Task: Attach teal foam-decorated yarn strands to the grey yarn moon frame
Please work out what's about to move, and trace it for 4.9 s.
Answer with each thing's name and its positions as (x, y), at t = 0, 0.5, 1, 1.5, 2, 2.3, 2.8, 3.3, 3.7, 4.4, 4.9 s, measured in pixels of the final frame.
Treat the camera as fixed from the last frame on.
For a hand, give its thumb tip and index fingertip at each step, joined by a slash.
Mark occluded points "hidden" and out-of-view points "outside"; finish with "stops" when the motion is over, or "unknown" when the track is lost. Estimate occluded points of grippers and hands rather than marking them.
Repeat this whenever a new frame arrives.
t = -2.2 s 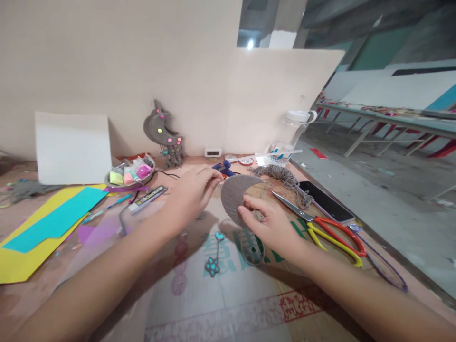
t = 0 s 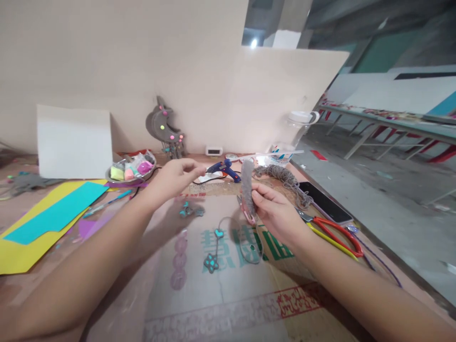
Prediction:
grey yarn-wrapped moon frame: (247, 182) (252, 187) (285, 161) (233, 195) (223, 210) stops
left hand: (207, 168)/(204, 175) (236, 207)/(239, 215) (177, 169)/(173, 175) (185, 150)/(184, 158) (205, 192)/(210, 194) (204, 191)/(204, 196) (194, 174)/(191, 180) (204, 193)/(206, 192) (198, 182)/(196, 185) (137, 125)/(140, 132) (180, 141)/(173, 149)
right hand: (249, 192)/(244, 191) (255, 191)/(245, 188) (302, 152)/(267, 159) (227, 195)/(224, 198) (230, 207)/(227, 194) (231, 208)/(225, 199) (230, 209)/(225, 201) (230, 211)/(224, 205) (230, 211)/(223, 207) (229, 210)/(223, 207) (207, 193)/(210, 158)

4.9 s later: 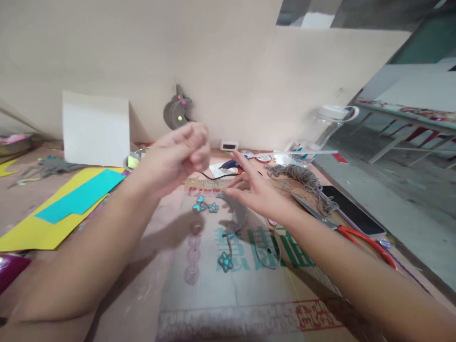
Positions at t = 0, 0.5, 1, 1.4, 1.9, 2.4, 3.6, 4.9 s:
blue hot glue gun: (232, 163) (232, 163) (232, 163) (240, 164) (248, 158) (243, 161) stops
left hand: (206, 133)/(198, 142) (157, 131)/(158, 135) (218, 174)/(215, 175) (215, 172)/(214, 175) (218, 172)/(218, 170) (219, 168)/(220, 171) (206, 164)/(200, 163) (228, 183)/(235, 178)
right hand: (225, 191)/(230, 153) (286, 170)/(280, 180) (250, 196)/(248, 197) (243, 172)/(243, 165) (249, 166)/(250, 163) (246, 169)/(246, 165) (244, 169)/(246, 164) (240, 183)/(232, 176)

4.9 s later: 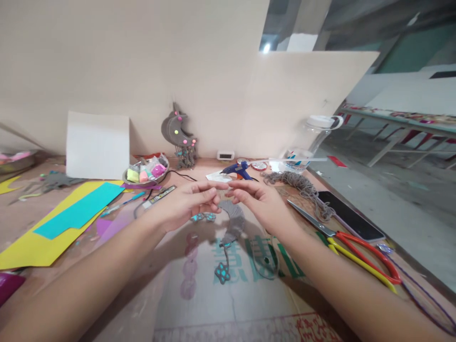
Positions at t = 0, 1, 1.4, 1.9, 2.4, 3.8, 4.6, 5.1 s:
left hand: (221, 192)/(228, 188) (209, 174)/(220, 174) (219, 189)/(223, 183) (232, 202)/(236, 211) (228, 204)/(220, 208) (232, 203)/(227, 207) (223, 193)/(221, 200) (225, 208)/(226, 212)
right hand: (233, 192)/(226, 185) (236, 186)/(230, 189) (220, 212)/(220, 214) (230, 200)/(221, 198) (240, 189)/(240, 186) (240, 194)/(228, 183) (269, 230)/(255, 226) (368, 175)/(365, 165)

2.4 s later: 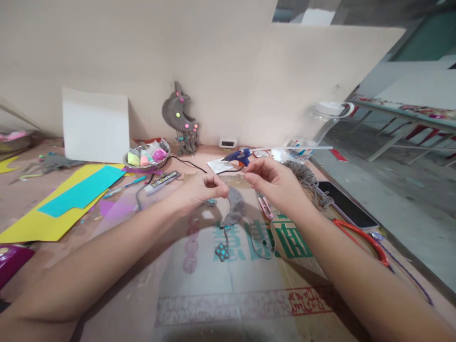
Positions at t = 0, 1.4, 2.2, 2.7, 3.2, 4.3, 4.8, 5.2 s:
left hand: (231, 188)/(223, 192) (235, 187)/(229, 191) (227, 177)/(224, 185) (229, 191)/(228, 196) (218, 194)/(222, 191) (215, 192)/(215, 189) (229, 189)/(221, 192) (240, 203)/(235, 202)
right hand: (244, 174)/(243, 171) (243, 178)/(232, 167) (271, 213)/(257, 208) (374, 163)/(372, 154) (280, 206)/(273, 199) (243, 244)/(247, 249) (247, 202)/(238, 198) (250, 200)/(239, 195)

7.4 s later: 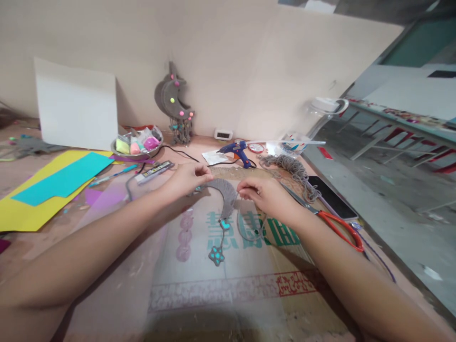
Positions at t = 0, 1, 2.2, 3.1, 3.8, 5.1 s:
grey yarn-wrapped moon frame: (229, 195) (230, 196) (245, 159) (249, 162) (227, 143) (223, 141)
yarn strand with teal foam flower and heart: (219, 247) (234, 236) (243, 197) (250, 207) (236, 214) (220, 199)
left hand: (215, 177)/(210, 181) (219, 184)/(217, 186) (224, 170)/(219, 174) (225, 184)/(232, 174) (221, 166)/(213, 148) (232, 175)/(233, 180)
right hand: (242, 190)/(238, 194) (233, 198)/(232, 192) (259, 153)/(260, 159) (261, 157)/(263, 161) (261, 171)/(250, 176) (236, 179)/(231, 146)

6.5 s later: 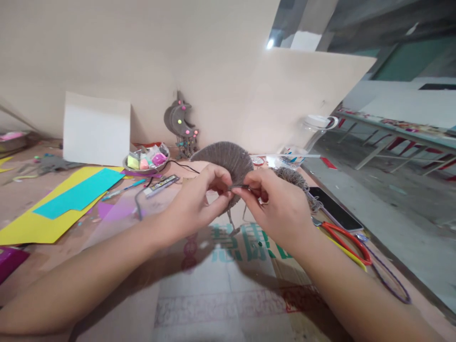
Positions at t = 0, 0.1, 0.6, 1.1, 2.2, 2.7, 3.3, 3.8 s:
grey yarn-wrapped moon frame: (234, 162) (235, 163) (242, 165) (237, 161) (236, 160) (235, 158) (230, 153) (236, 155)
yarn strand with teal foam flower and heart: (233, 228) (227, 227) (235, 217) (224, 212) (223, 219) (217, 213) (218, 211) (218, 218)
pink thread snips: (263, 212) (263, 212) (263, 212) (263, 212) (263, 212) (263, 212) (257, 201) (274, 164)
left hand: (230, 195)/(228, 186) (228, 193)/(225, 187) (236, 191)/(231, 194) (234, 190)/(231, 196) (233, 187)/(228, 197) (227, 182)/(225, 191) (225, 180)/(227, 182) (226, 183)/(229, 181)
right hand: (238, 190)/(244, 186) (238, 188)/(251, 178) (241, 184)/(245, 185) (242, 189)/(252, 188) (248, 183)/(248, 181) (259, 172)/(255, 179) (256, 204)/(256, 204) (281, 172)/(277, 167)

